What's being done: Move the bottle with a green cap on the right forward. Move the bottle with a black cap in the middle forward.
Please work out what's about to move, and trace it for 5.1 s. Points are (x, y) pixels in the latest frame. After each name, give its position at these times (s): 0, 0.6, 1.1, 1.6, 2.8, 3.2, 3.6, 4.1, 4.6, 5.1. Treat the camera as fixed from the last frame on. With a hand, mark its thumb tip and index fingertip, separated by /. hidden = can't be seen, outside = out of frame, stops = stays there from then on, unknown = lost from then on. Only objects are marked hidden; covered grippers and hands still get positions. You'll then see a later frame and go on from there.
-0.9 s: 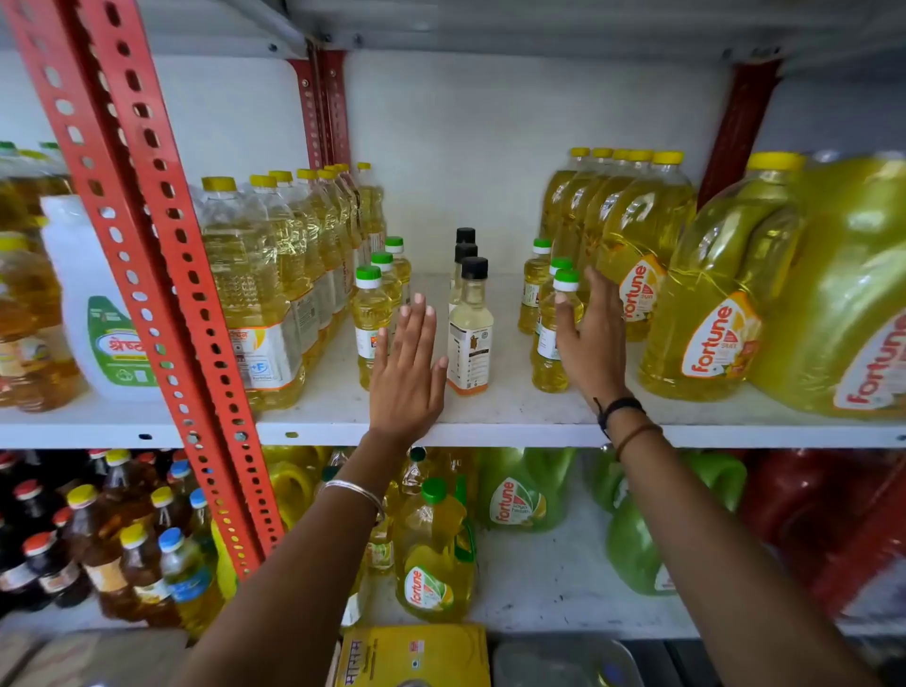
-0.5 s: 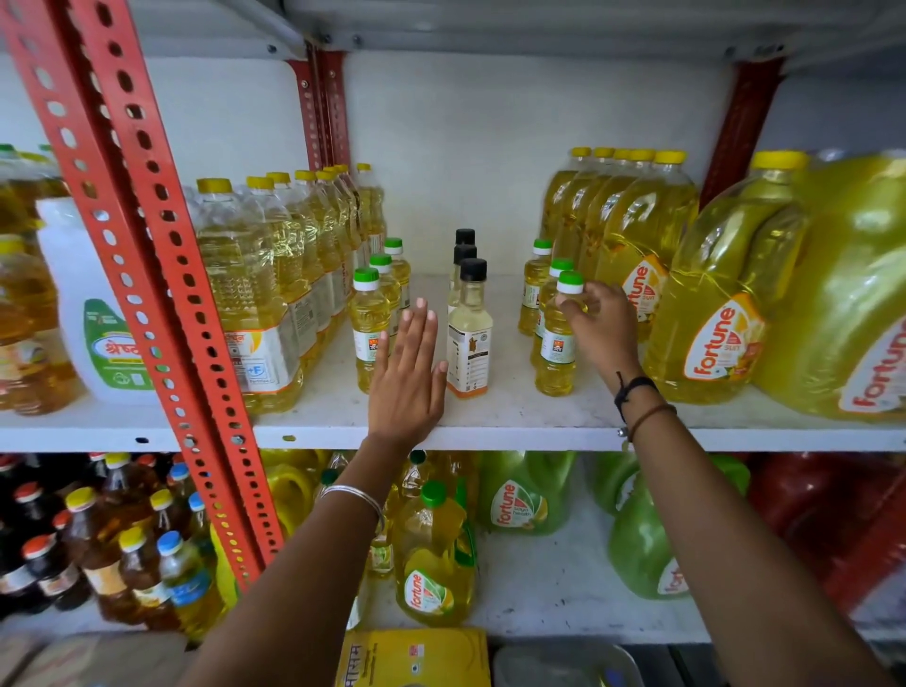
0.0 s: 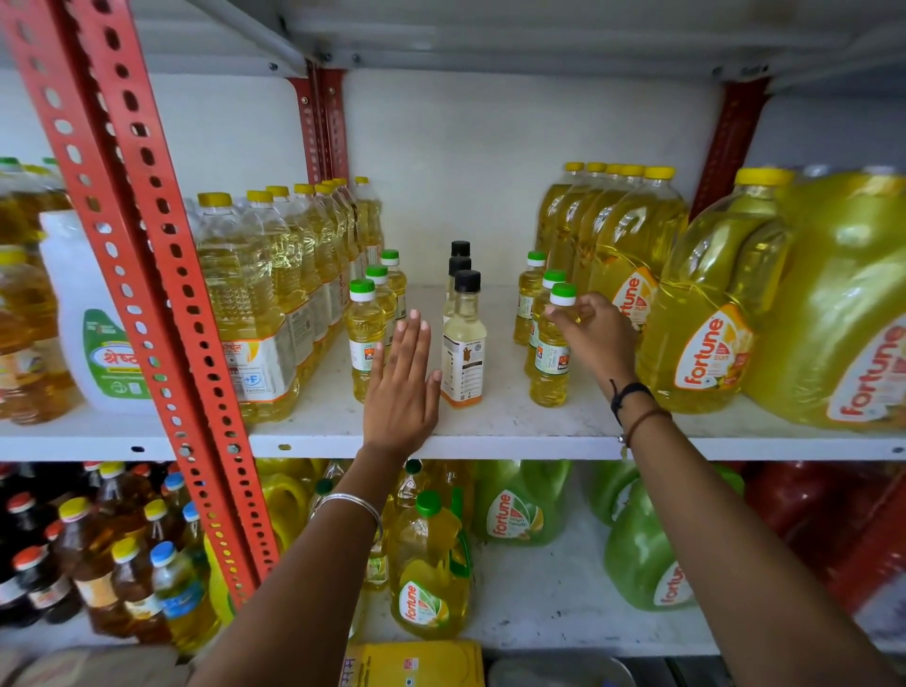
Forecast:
small oil bottle with green cap: (553, 348) (553, 350) (566, 369) (567, 372) (573, 365) stops
small square bottle with black cap: (464, 347) (464, 347) (464, 347) (464, 347) (458, 348) (457, 347) (458, 347) (462, 360) (461, 366) (454, 361)
left hand: (433, 367)/(418, 320) (433, 368)/(418, 321) (433, 368)/(419, 323) (424, 362)/(409, 317) (393, 369)/(379, 323) (393, 369)/(380, 324) (394, 368)/(381, 324) (394, 369)/(381, 324) (393, 368)/(379, 323) (316, 339)/(297, 286)
right hand: (544, 300)/(563, 307) (546, 306)/(555, 306) (561, 321)/(568, 319) (569, 317)/(590, 312) (453, 314)/(471, 306) (445, 309)/(472, 308) (447, 309)/(464, 303) (451, 321)/(471, 317) (451, 326)/(471, 320) (423, 307)/(449, 290)

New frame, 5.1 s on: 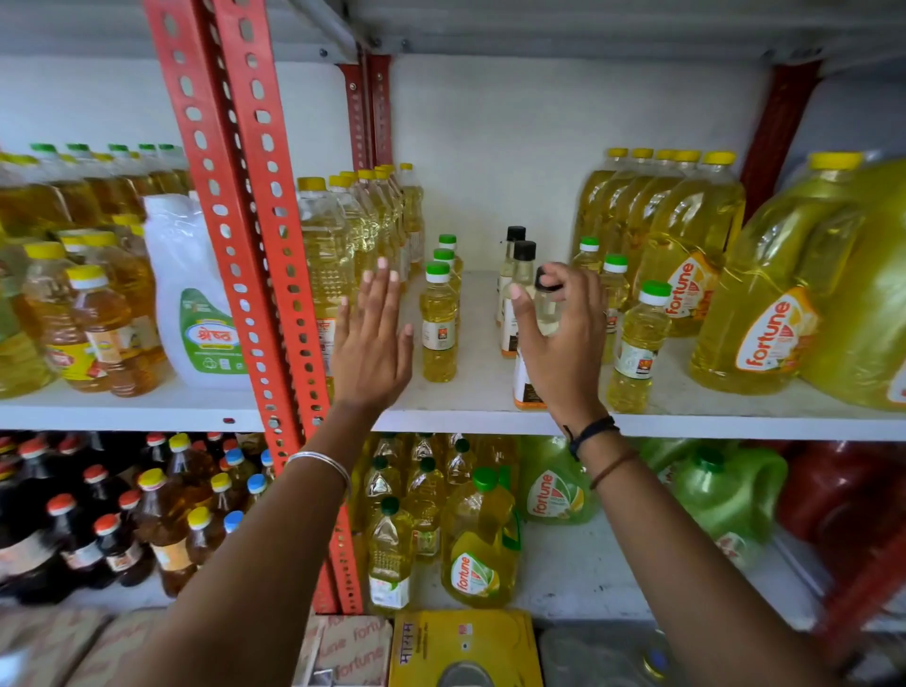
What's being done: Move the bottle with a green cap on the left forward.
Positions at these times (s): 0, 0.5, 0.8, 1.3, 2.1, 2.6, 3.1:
small oil bottle with green cap: (439, 326) (434, 325) (431, 327) (429, 327) (431, 333) (430, 345) (431, 346)
left hand: (402, 317)/(385, 266) (371, 312)/(358, 262) stops
right hand: (520, 285)/(541, 270) (430, 289)/(439, 275) (418, 284)/(432, 288) (419, 284)/(436, 285) (421, 287)/(430, 286) (419, 295)/(431, 291) (418, 297)/(431, 292)

